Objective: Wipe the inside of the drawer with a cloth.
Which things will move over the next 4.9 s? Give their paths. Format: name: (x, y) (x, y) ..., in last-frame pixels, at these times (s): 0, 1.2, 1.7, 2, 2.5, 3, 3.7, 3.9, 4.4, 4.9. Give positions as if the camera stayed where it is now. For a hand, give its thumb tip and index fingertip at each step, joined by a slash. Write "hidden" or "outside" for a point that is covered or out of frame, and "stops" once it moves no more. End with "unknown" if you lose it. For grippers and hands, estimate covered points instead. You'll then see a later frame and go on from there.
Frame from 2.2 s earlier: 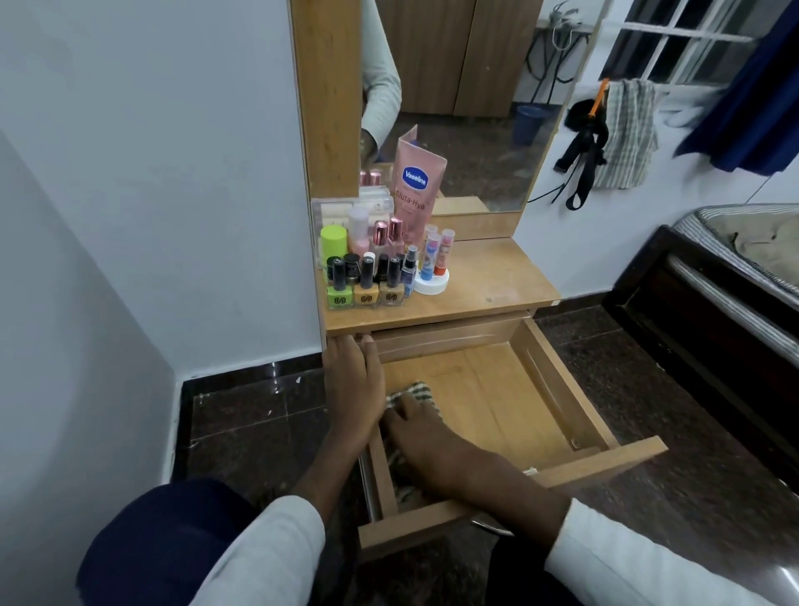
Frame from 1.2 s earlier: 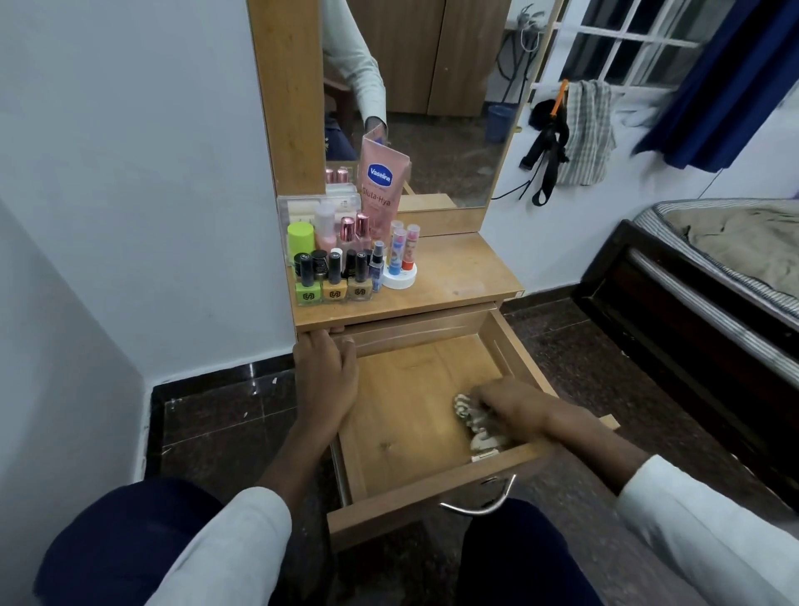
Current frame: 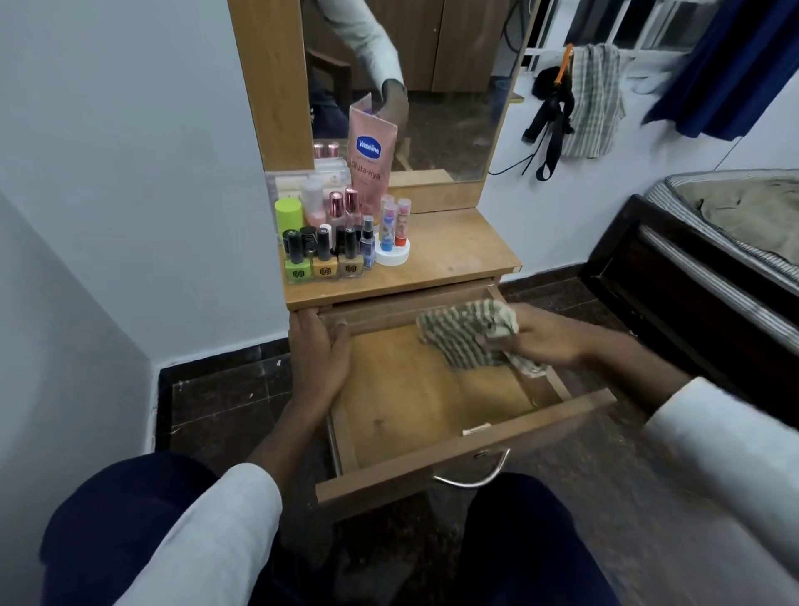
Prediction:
green and white checkered cloth: (474, 334) (406, 424) (348, 415) (338, 361) (360, 404) (359, 425) (371, 434) (361, 414) (388, 370) (375, 315)
left hand: (340, 320)/(329, 321) (318, 316)/(319, 318) (306, 318)/(321, 326) (298, 312)/(316, 320) (302, 333)/(302, 325) (299, 316)/(319, 312) (298, 312)/(316, 309) (292, 311)/(315, 315) (312, 323)/(309, 307) (317, 324)/(325, 321)
right hand: (483, 343)/(466, 338) (413, 428)/(425, 433) (347, 430)/(346, 434) (337, 366)/(310, 366) (338, 385)/(334, 396) (373, 438)/(366, 432) (366, 424)/(362, 427) (347, 386)/(344, 393) (388, 367)/(372, 355) (388, 305)/(397, 284)

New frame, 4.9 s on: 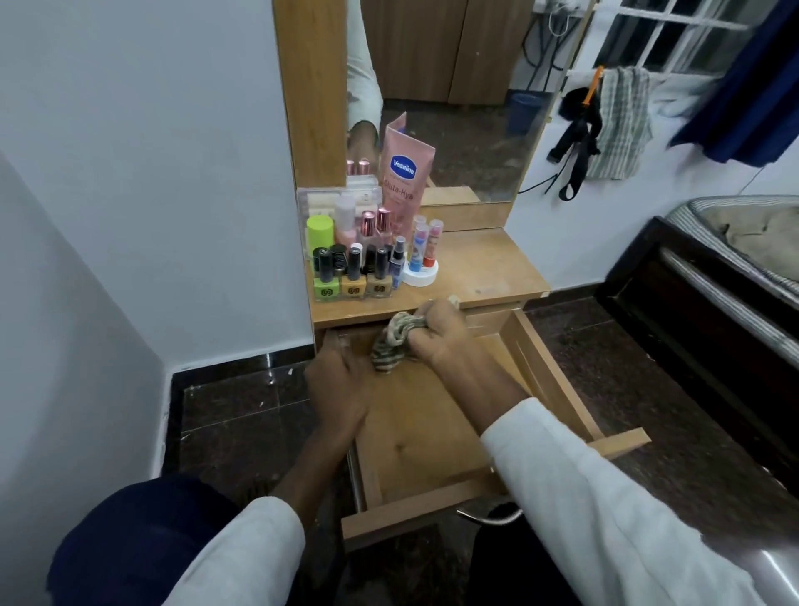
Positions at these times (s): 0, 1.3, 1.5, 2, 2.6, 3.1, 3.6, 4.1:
green and white checkered cloth: (399, 336) (485, 328) (455, 340) (365, 352) (458, 362) (476, 327) (395, 343) (407, 334)
left hand: (342, 344)/(349, 340) (337, 343)/(339, 336) (339, 342)/(341, 333) (333, 339)/(351, 348) (335, 339)/(351, 356) (337, 334)/(355, 355) (342, 334)/(353, 350) (325, 337)/(354, 356)
right hand: (414, 327)/(423, 305) (485, 331)/(480, 314) (446, 335)/(442, 330) (368, 336)/(359, 331) (468, 372)/(470, 345) (440, 333)/(453, 305) (396, 352)/(387, 321) (404, 351)/(400, 333)

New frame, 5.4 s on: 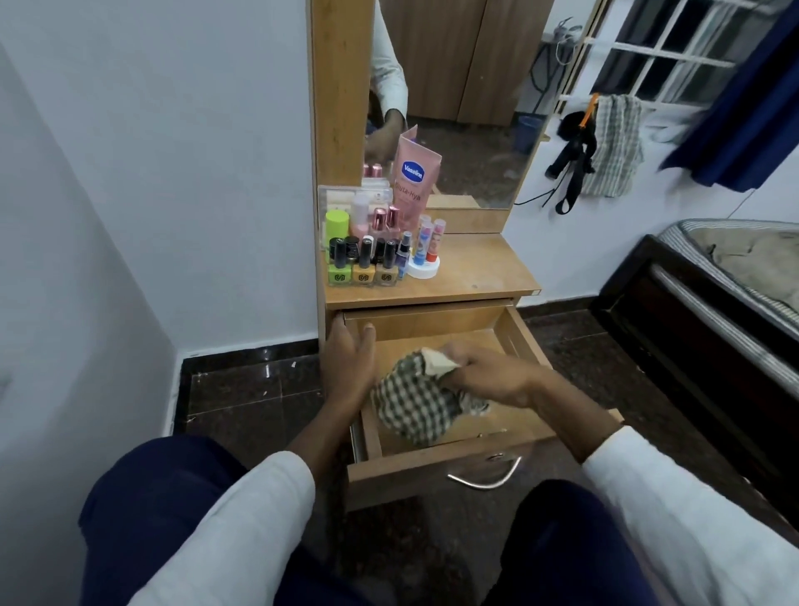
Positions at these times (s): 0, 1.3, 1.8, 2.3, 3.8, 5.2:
green and white checkered cloth: (419, 396) (462, 389) (441, 384) (414, 430) (553, 398) (545, 404)
left hand: (367, 325)/(346, 318) (461, 362)/(464, 362) (458, 371)/(444, 379) (422, 428)/(379, 427) (565, 400)/(535, 420) (568, 361)/(563, 383)
right hand: (445, 381)/(432, 386) (481, 346)/(468, 369) (491, 349)/(478, 354) (560, 342)/(552, 342) (548, 344)/(547, 367) (582, 327)/(549, 369)

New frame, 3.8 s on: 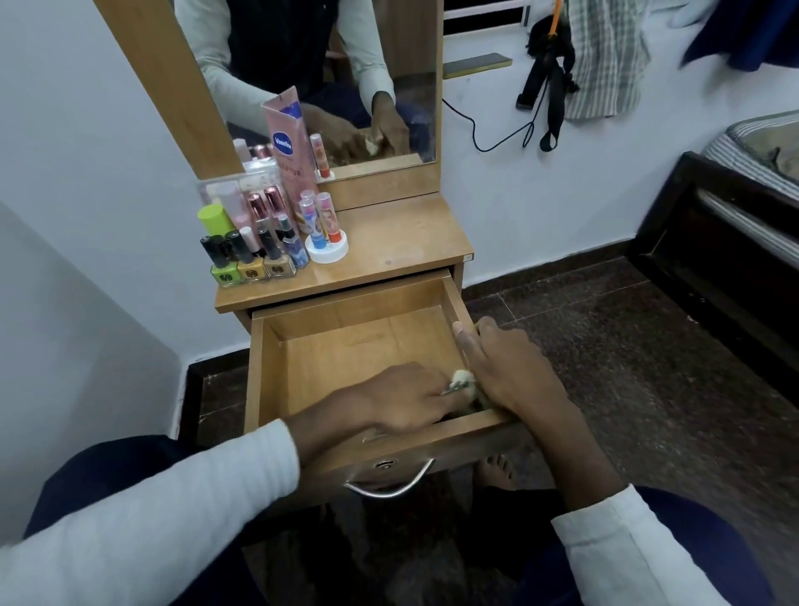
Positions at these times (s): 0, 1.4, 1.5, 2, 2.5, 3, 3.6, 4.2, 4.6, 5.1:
green and white checkered cloth: (459, 387) (465, 393) (466, 388) (461, 350) (460, 367) (444, 332) (450, 332) (461, 388) (445, 406) (420, 365)
left hand: (477, 388)/(434, 416) (488, 339)/(494, 364) (486, 334)/(502, 359) (485, 348)/(478, 376) (472, 315)/(460, 357) (449, 274)/(451, 315) (452, 272)/(450, 308) (478, 329)/(464, 373) (493, 389)/(478, 391) (433, 332)/(433, 353)
right hand: (460, 321)/(474, 347) (484, 298)/(472, 350) (490, 298)/(475, 352) (489, 307)/(478, 355) (493, 306)/(477, 346) (484, 309)/(471, 354) (482, 311)/(474, 356) (487, 302)/(474, 354) (502, 298)/(465, 330) (508, 294)/(468, 326)

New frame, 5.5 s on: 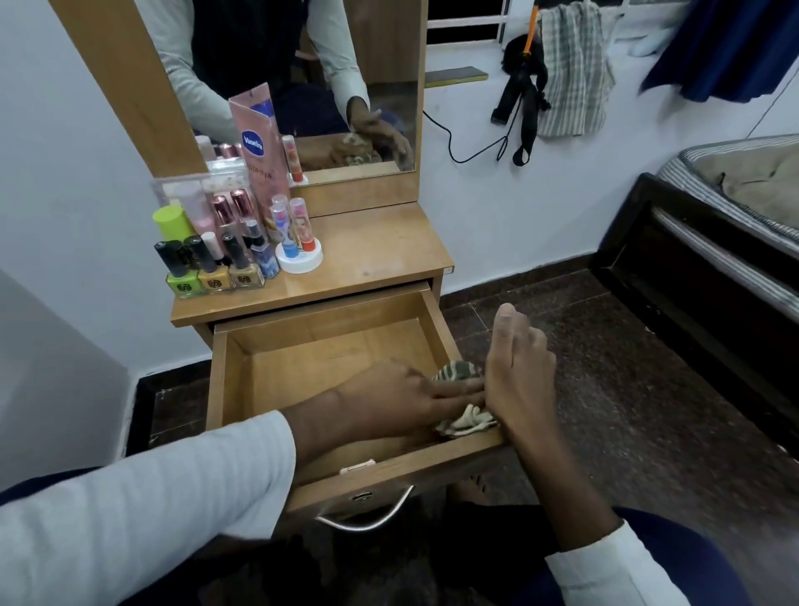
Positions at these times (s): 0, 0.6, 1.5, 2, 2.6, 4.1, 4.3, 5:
green and white checkered cloth: (462, 400) (329, 322) (310, 375) (344, 326) (385, 314) (345, 401) (276, 433) (286, 432)
left hand: (419, 404)/(471, 390) (311, 334)/(317, 292) (279, 322)/(296, 349) (213, 329)/(228, 335) (207, 339)/(224, 338) (213, 334)/(228, 333) (215, 333)/(229, 346) (205, 336)/(227, 336)
right hand: (507, 308)/(499, 312) (486, 313)/(481, 330) (306, 364)/(313, 361) (355, 315)/(362, 301) (342, 302)/(364, 303) (311, 391)/(320, 381) (253, 426)/(263, 422) (259, 425)/(262, 408)

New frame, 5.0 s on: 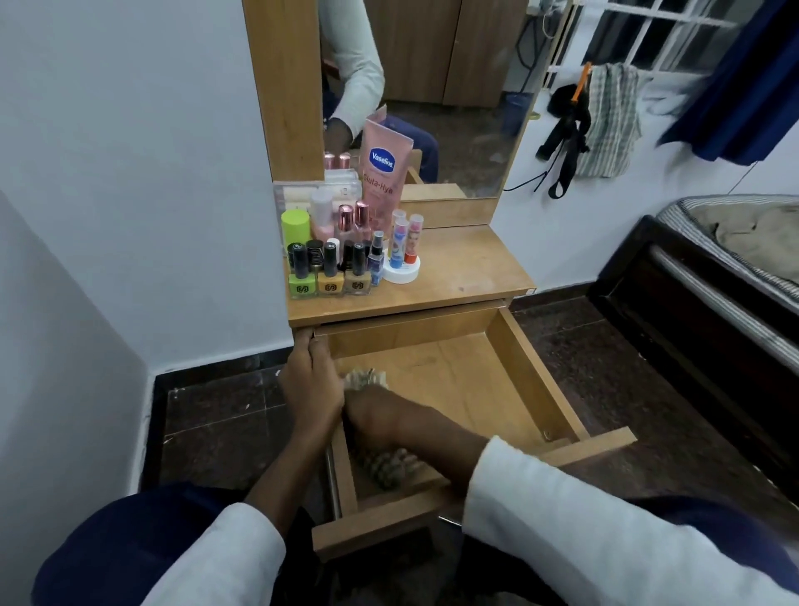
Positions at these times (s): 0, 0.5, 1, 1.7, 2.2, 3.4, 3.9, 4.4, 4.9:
green and white checkered cloth: (377, 435) (372, 363) (508, 452) (384, 478) (433, 398) (489, 376) (368, 473) (453, 374) (377, 456)
left hand: (314, 337)/(329, 338) (318, 333)/(330, 343) (321, 333)/(325, 337) (321, 336)/(325, 338) (322, 335)/(325, 335) (361, 341)/(316, 322) (351, 335)/(318, 330) (339, 339)/(325, 351) (347, 329)/(322, 330)
right hand: (354, 427)/(350, 411) (356, 374)/(355, 360) (500, 434)/(503, 423) (367, 462)/(384, 482) (409, 390)/(406, 374) (503, 336)/(481, 345) (360, 465)/(376, 483) (432, 328)/(436, 350) (366, 460)/(360, 453)

